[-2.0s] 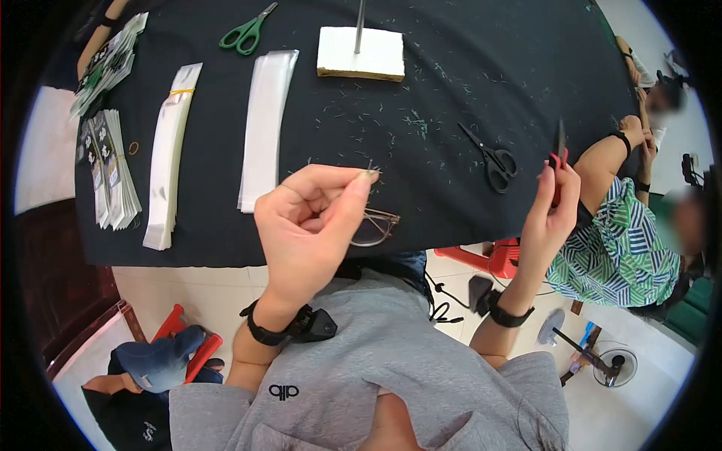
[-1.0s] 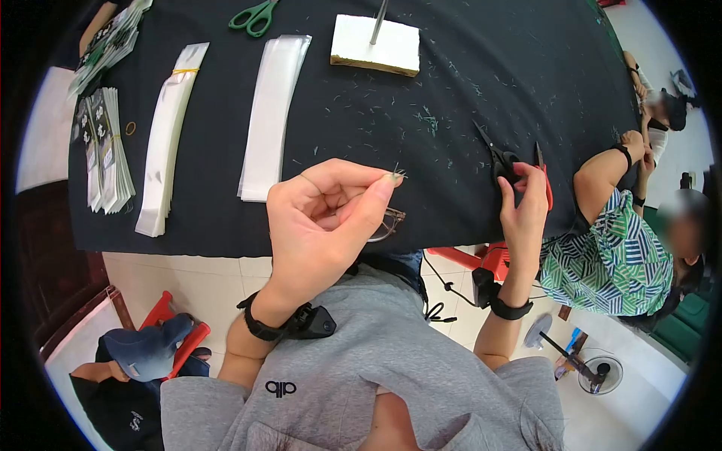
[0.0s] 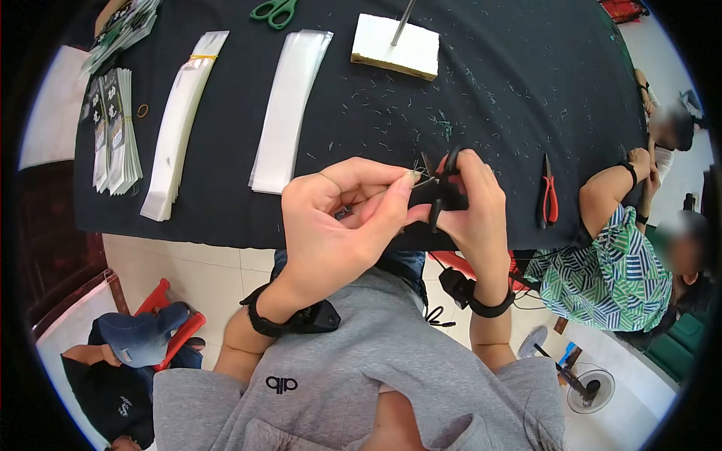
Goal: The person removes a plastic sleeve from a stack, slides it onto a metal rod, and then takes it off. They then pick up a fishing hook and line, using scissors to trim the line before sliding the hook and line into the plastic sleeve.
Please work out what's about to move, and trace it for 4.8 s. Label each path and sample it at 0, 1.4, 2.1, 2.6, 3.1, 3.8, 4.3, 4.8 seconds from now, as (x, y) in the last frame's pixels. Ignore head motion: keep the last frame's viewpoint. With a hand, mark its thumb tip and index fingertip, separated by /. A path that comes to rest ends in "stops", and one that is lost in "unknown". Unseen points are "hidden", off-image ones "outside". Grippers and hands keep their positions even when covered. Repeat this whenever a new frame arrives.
black scissors: (442, 184) (450, 198) (452, 195) (454, 200) (465, 192) (456, 201) (456, 202) (494, 180)
fishing hooks with green line: (417, 174) (419, 186) (433, 188) (429, 189) (435, 186) (435, 190) (432, 197) (434, 188)
left hand: (405, 187)/(412, 175) (409, 198)/(418, 189) (414, 204)/(430, 189) (412, 203)/(419, 194) (418, 202)/(427, 189) (412, 208)/(427, 190) stops
right hand: (401, 217)/(450, 173) (441, 211)/(465, 200) (408, 225)/(465, 193) (424, 216)/(469, 203) (423, 219)/(473, 192) (419, 238)/(468, 201) (421, 229)/(471, 207) (462, 197)/(497, 191)

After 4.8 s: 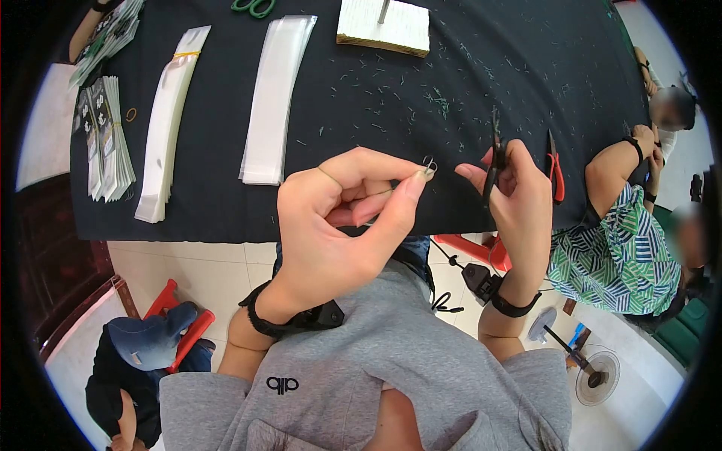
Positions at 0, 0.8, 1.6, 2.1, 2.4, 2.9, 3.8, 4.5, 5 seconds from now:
fishing hooks with green line: (429, 168) (443, 193) (443, 197) (503, 164) hidden hidden hidden hidden hidden
clear plastic sleeve: hidden hidden hidden hidden hidden hidden hidden (269, 109) (262, 94)
left hand: (405, 187)/(417, 172) (418, 204)/(430, 191) (426, 205)/(431, 195) (409, 158)/(452, 151) (211, 24)/(249, 71) unknown
right hand: (463, 177)/(499, 169) (442, 207)/(456, 183) (450, 201)/(457, 194) (512, 168)/(524, 166) unknown

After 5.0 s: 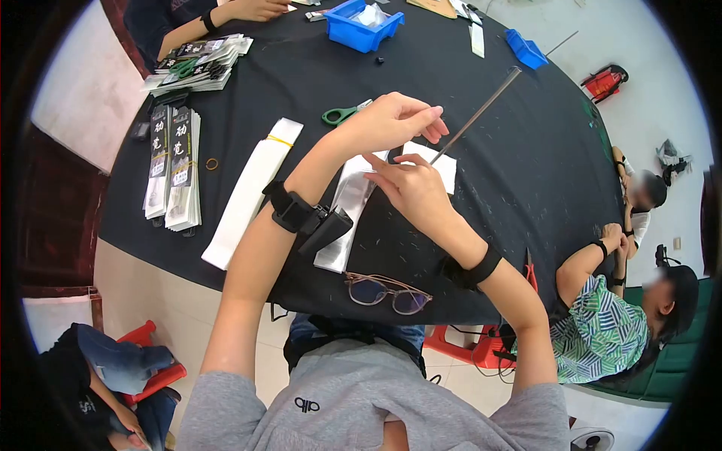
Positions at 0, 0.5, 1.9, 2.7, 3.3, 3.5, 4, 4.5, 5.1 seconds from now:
fishing hooks with green line: (510, 72) (509, 73) (499, 73) (500, 72) (502, 72) (501, 72) (497, 73) (491, 70) (500, 68)
clear plastic sleeve: (353, 206) (367, 210) (579, 47) (581, 44) (568, 42) (561, 44) (511, 83) (504, 88) (489, 94)
clear plastic sleeve: hidden (363, 232) (379, 220) stops
left hand: (441, 113)/(440, 133) (441, 113)/(440, 133) (447, 116)/(447, 137) (449, 116)/(448, 140) (451, 120)/(449, 140) (450, 120)/(449, 141) (421, 107)/(433, 117) (430, 118)/(432, 115) (454, 79)/(454, 64)
right hand: (368, 185)/(366, 158) (385, 191)/(370, 174) (556, 51)/(543, 50) (549, 48)/(536, 48) (548, 44)/(536, 43) (539, 52)/(528, 51) (464, 123)/(459, 124) (462, 126)/(458, 128) (455, 133)/(451, 133)

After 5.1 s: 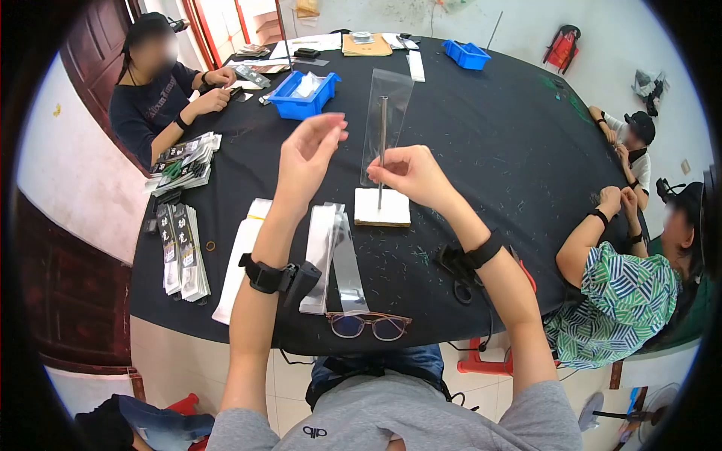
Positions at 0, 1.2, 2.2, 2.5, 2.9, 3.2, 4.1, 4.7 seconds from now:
clear plastic sleeve: (387, 126) (331, 76) (266, 169) (303, 161) (303, 161) (303, 161) hidden hidden
fishing hooks with green line: hidden hidden hidden hidden hidden hidden (455, 206) (453, 228)
left hand: (342, 131)/(343, 117) outside (299, 164)/(295, 163) (301, 135)/(299, 129) (321, 102)/(334, 86) (315, 116)/(328, 107) (453, 230)/(457, 237) (457, 202)/(471, 216)
right hand: (375, 171)/(375, 172) (392, 213)/(396, 177) (495, 159)/(492, 155) (492, 158)/(492, 150) (489, 158)/(490, 156) (494, 146)/(495, 146) (459, 206)/(455, 185) (437, 249)/(462, 224)

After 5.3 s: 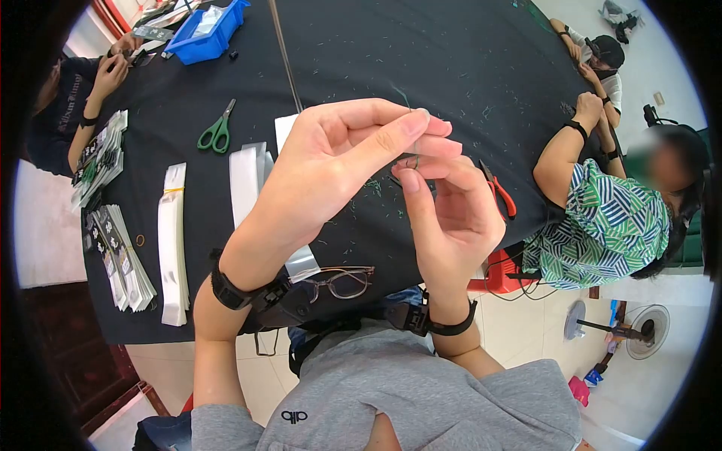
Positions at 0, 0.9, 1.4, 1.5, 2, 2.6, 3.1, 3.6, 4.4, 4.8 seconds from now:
fishing hooks with green line: (415, 159) (403, 185) (411, 188) (415, 190) (428, 186) (423, 188) (422, 191) (432, 210) (362, 275) (366, 278)
left hand: (412, 114)/(438, 128) (322, 99)/(307, 102) (394, 204)/(393, 188) (392, 202)/(392, 186) (400, 182)/(399, 170) (408, 178)/(407, 169) (376, 184)/(381, 171) (328, 322)/(326, 316) (342, 276)/(353, 267) (352, 289)/(355, 281)
right hand: (398, 178)/(417, 165) (415, 201)/(426, 193) (433, 230)/(435, 191) (434, 226)/(436, 191) (431, 197)/(446, 185) (429, 209)/(437, 189) (438, 204)/(444, 190) (462, 193)/(467, 190) (386, 281)/(383, 275) (387, 285)/(381, 278)

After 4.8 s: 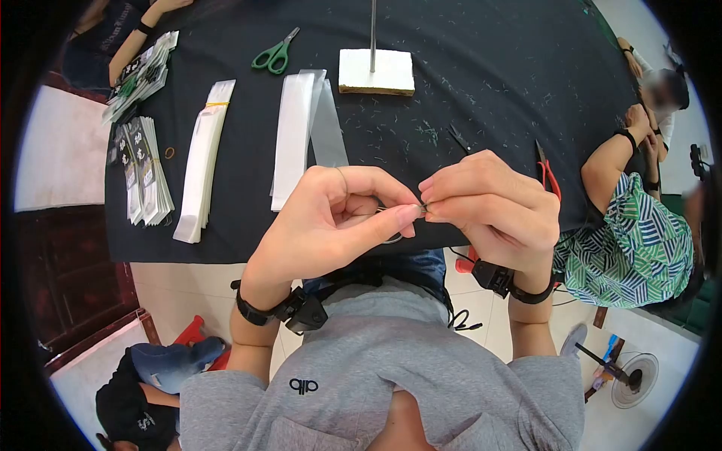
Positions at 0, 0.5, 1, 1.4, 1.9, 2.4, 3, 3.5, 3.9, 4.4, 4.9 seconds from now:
red-handled pliers: (546, 169) (546, 169) (546, 169) (546, 169) (546, 169) (546, 169) (546, 169) (546, 169) (546, 169) (546, 169) (535, 156)
fishing hooks with green line: (423, 206) (427, 183) (422, 185) (421, 180) (423, 183) (430, 221) (429, 223) (429, 226) (427, 225) (404, 198) (402, 190)
left hand: (404, 217)/(407, 210) (404, 208)/(410, 194) (406, 207)/(413, 191) (402, 202)/(409, 181) (398, 204)/(405, 184) (406, 231)/(413, 223) (407, 234)/(411, 225) (409, 241)/(412, 237) (412, 237)/(415, 236) (394, 213)/(403, 207) (395, 207)/(402, 194)
right hand: (444, 220)/(444, 207) (435, 198)/(456, 170) (422, 199)/(439, 179) (416, 203)/(434, 185) (425, 210)/(443, 192) (440, 232)/(447, 218) (439, 234)/(445, 224) (439, 230)/(446, 223) (438, 234)/(444, 223) (540, 154)/(543, 152) (539, 179)/(540, 183)

